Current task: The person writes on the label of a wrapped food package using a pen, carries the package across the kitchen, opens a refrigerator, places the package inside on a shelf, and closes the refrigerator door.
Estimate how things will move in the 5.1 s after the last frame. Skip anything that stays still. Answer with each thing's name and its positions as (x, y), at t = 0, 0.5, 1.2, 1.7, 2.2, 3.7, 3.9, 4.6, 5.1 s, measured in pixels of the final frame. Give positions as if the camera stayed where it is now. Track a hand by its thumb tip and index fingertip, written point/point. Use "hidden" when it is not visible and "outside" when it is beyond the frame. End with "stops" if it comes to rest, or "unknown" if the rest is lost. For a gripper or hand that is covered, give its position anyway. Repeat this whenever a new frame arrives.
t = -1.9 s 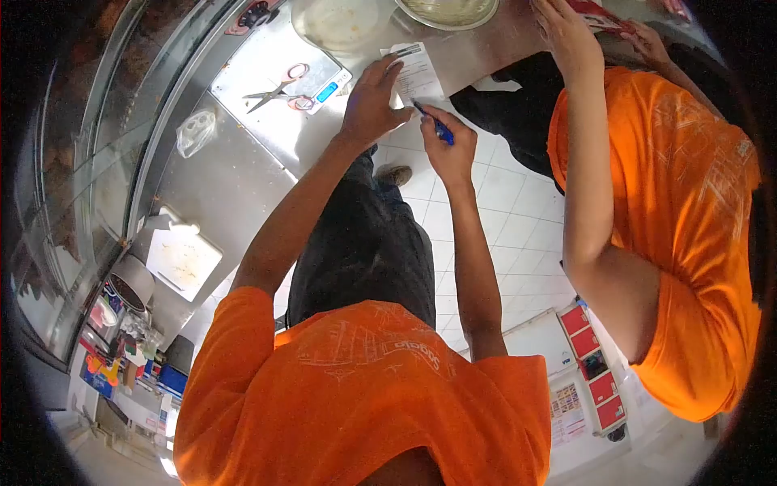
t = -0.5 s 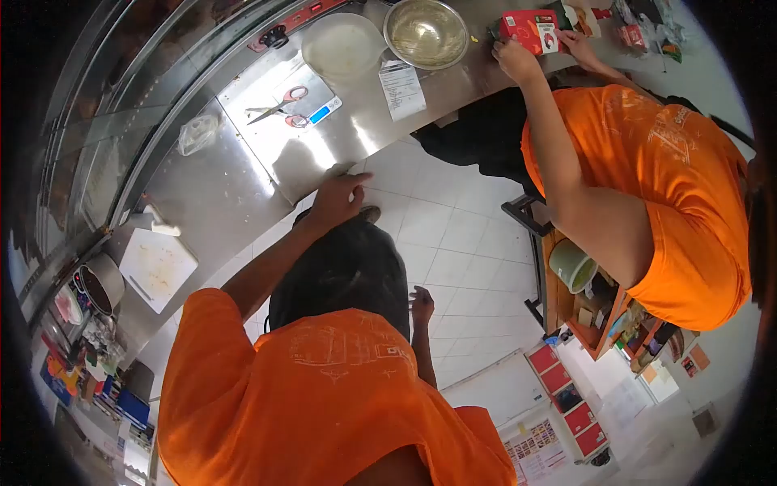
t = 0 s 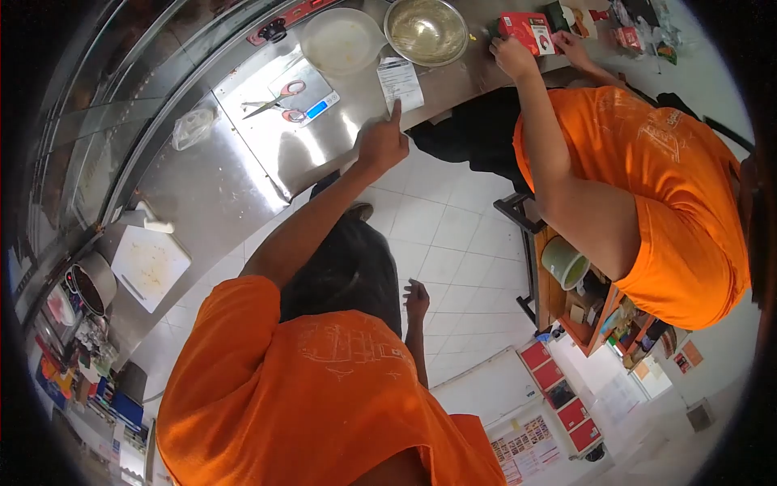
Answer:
white paper receipt: (399, 85) (403, 83) (396, 81) (389, 79) (383, 86) (565, 47) (555, 12) (516, 7) (511, 1)
left hand: (400, 133)/(395, 97) (412, 128)/(405, 91) (412, 125)/(406, 89) (408, 119)/(389, 85) (406, 126)/(388, 92) (547, 31)/(544, 22) (547, 8)/outside (514, 16)/(511, 1) (541, 15)/(534, 11)
right hand: (414, 281)/(409, 275) (409, 286)/(404, 283) (412, 282)/(407, 280) (414, 280)/(409, 277) (424, 277)/(418, 275) (473, 256)/(470, 253) (476, 254)/(472, 250) (482, 259)/(475, 257) (500, 243)/(495, 240)

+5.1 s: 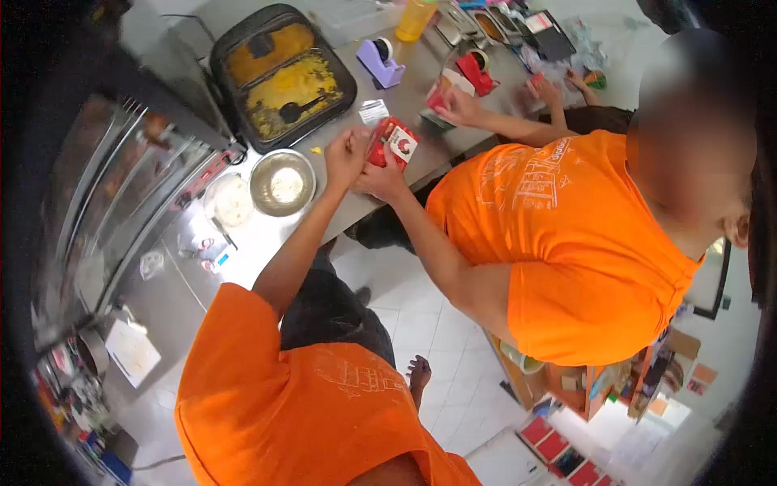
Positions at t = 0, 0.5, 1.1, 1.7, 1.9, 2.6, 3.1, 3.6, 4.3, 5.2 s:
blue ballpoint pen: hidden hidden (379, 386) (283, 353) (199, 360) (161, 448) (153, 474) outside outside outside
left hand: (365, 132)/(362, 130) (301, 363)/(304, 361) (255, 437)/(258, 436) outside outside outside outside outside outside outside
right hand: (419, 352)/(416, 349) (443, 321)/(439, 319) (370, 382)/(378, 380) (270, 353)/(281, 352) (202, 368)/(208, 362) (172, 410)/(173, 407) (156, 477)/(156, 474) (162, 477)/(162, 474) outside (155, 484)/(154, 482)

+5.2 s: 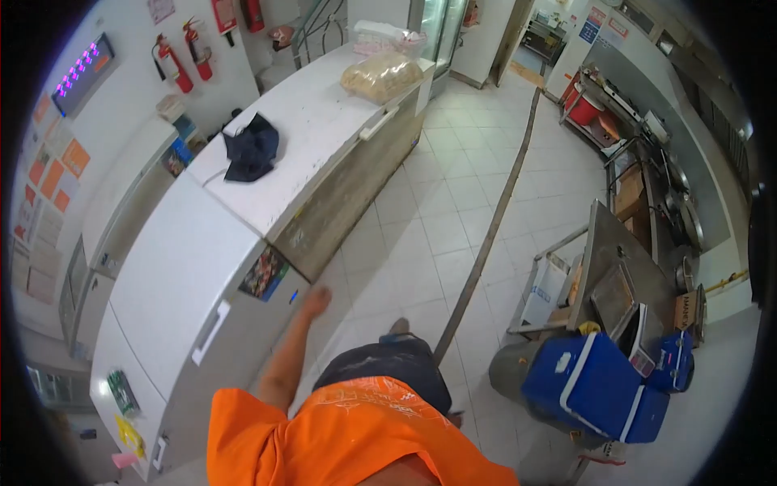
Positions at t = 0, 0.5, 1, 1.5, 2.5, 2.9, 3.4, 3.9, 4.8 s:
blue ballpoint pen: (484, 299) (496, 183) (442, 93) (375, 47) (368, 50) stops
left hand: (329, 294)/(326, 292) (335, 291)/(334, 296) (372, 70)/(360, 68) (373, 65)/(354, 63) (374, 66)/(354, 62) unknown
right hand: (442, 403)/(444, 409) (484, 180)/(481, 184) (432, 93)/(432, 97) (370, 52)/(371, 53) stops

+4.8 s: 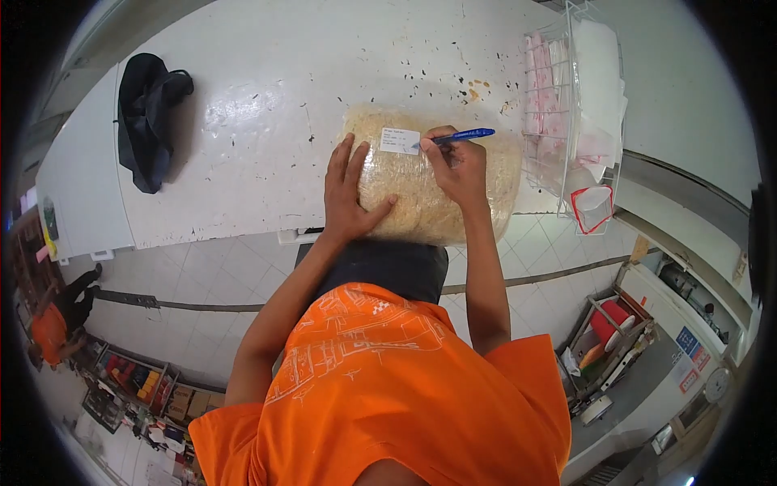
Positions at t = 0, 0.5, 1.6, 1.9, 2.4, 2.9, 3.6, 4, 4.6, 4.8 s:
blue ballpoint pen: (455, 137) (460, 137) (463, 130) (455, 118) stops
right hand: (427, 139)/(427, 140) (429, 139)/(429, 140) (433, 133)/(434, 133) (426, 124)/(427, 124) stops

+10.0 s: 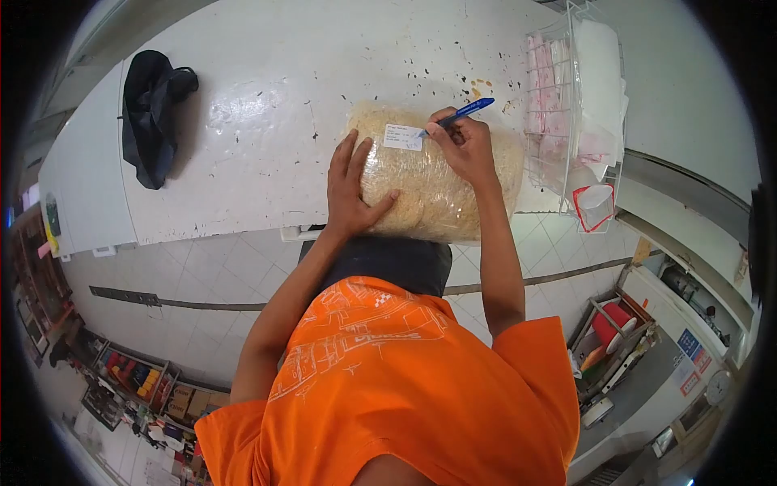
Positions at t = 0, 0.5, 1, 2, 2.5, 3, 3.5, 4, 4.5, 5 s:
blue ballpoint pen: (458, 115) (458, 116) (521, 125) (598, 268) (508, 209) (436, 152) (430, 146) stops
right hand: (430, 123)/(431, 124) (431, 123)/(433, 124) (498, 109)/(496, 104) (611, 251)/(595, 236) (497, 194)/(489, 183) (409, 140)/(411, 146) stops

